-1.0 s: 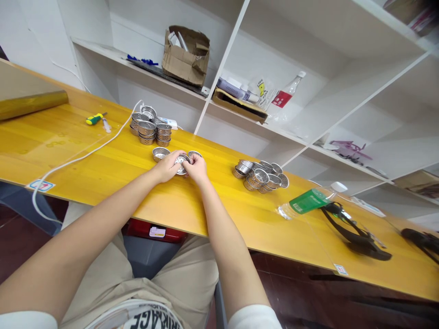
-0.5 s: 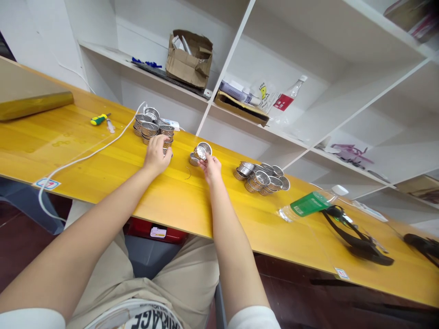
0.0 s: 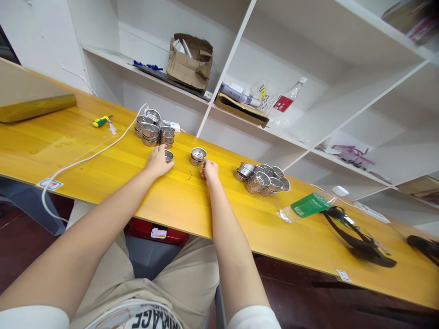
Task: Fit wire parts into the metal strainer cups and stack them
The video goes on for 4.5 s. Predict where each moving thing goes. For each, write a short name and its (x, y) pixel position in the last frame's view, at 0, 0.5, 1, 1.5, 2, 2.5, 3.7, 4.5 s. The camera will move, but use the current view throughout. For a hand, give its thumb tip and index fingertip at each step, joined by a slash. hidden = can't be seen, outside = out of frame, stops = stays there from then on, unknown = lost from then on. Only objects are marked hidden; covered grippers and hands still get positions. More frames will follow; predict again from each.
metal strainer cup: (167, 156) (173, 159) (174, 160) (175, 161) (177, 163) (180, 164) (183, 168) (183, 167)
left hand: (173, 161)/(167, 147) (178, 165)/(174, 150) (179, 166)/(175, 151) (179, 167)/(176, 151) (181, 170)/(180, 152) (182, 174)/(183, 155) (185, 178)/(188, 165) (186, 177)/(188, 162)

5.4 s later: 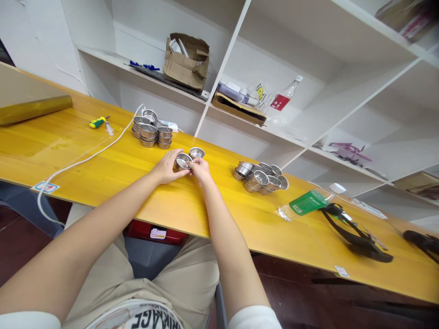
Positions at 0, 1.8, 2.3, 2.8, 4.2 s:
metal strainer cup: (183, 162) hidden (158, 139) stops
metal strainer cup: (244, 170) (244, 170) (244, 170) hidden (183, 161)
left hand: (187, 170)/(184, 151) (185, 163)/(182, 170) (175, 155)/(176, 155) (177, 167)/(176, 166) (184, 173)/(182, 152)

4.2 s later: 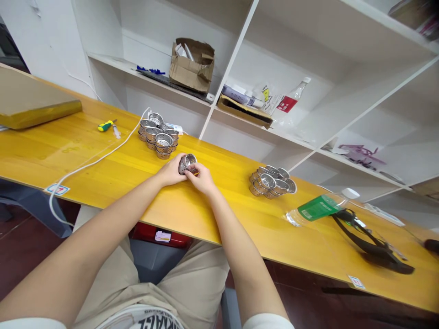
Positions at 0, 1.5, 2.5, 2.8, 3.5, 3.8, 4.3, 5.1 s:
metal strainer cup: (188, 164) (192, 159) (188, 170) (188, 170) (183, 163) (178, 159) (175, 160) (176, 164)
left hand: (189, 176)/(187, 155) (190, 171)/(189, 151) (190, 177)/(195, 162) (190, 177)/(196, 161) (191, 171)/(184, 154) (184, 165)/(177, 149) (184, 160)/(178, 158) (178, 167)/(179, 158)
right hand: (186, 171)/(188, 171) (191, 167)/(192, 170) (187, 167)/(194, 178) (188, 165)/(197, 177) (207, 164)/(205, 166) (205, 169)/(203, 171) (204, 174)/(202, 175) (197, 169)/(204, 158)

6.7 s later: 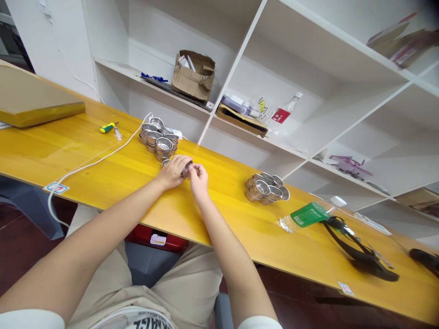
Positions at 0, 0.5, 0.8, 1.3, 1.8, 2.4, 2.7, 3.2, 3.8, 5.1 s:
metal strainer cup: (187, 168) (190, 171) (189, 169) (179, 162) (173, 157) (175, 164) (174, 164) (175, 164) hidden (171, 161)
left hand: (186, 172)/(193, 160) (186, 175)/(197, 165) (188, 173)/(193, 160) (185, 167)/(180, 155) (179, 161)/(175, 158) (178, 169)/(177, 160) (178, 168)/(176, 161) (178, 168)/(176, 162) (183, 174)/(190, 155) (187, 178)/(196, 166)
right hand: (189, 165)/(190, 167) (197, 162)/(199, 177) (199, 160)/(201, 177) (216, 158)/(209, 171) (210, 160)/(203, 171) (195, 179)/(195, 183) (194, 176)/(195, 173) (190, 174)/(190, 174) (184, 175)/(183, 174) (198, 162)/(202, 177)

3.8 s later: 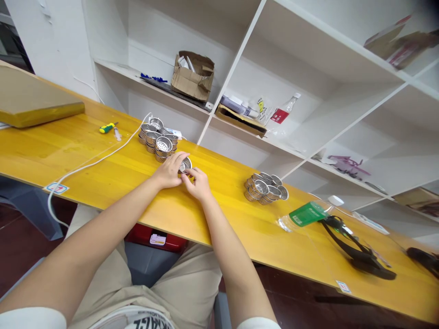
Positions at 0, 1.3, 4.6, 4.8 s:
metal strainer cup: (185, 165) (188, 172) (175, 161) (175, 161)
left hand: (182, 174)/(189, 155) (186, 178)/(195, 166) (180, 167)/(177, 160) (180, 167)/(177, 158)
right hand: (183, 175)/(182, 174) (196, 162)/(201, 177) (108, 244)/(121, 240) (100, 319)/(97, 309)

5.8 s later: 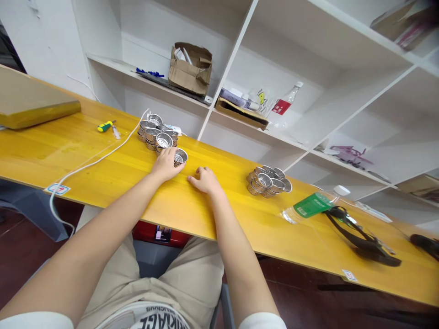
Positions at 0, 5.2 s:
right hand: (190, 176)/(196, 174) (160, 240)/(149, 249)

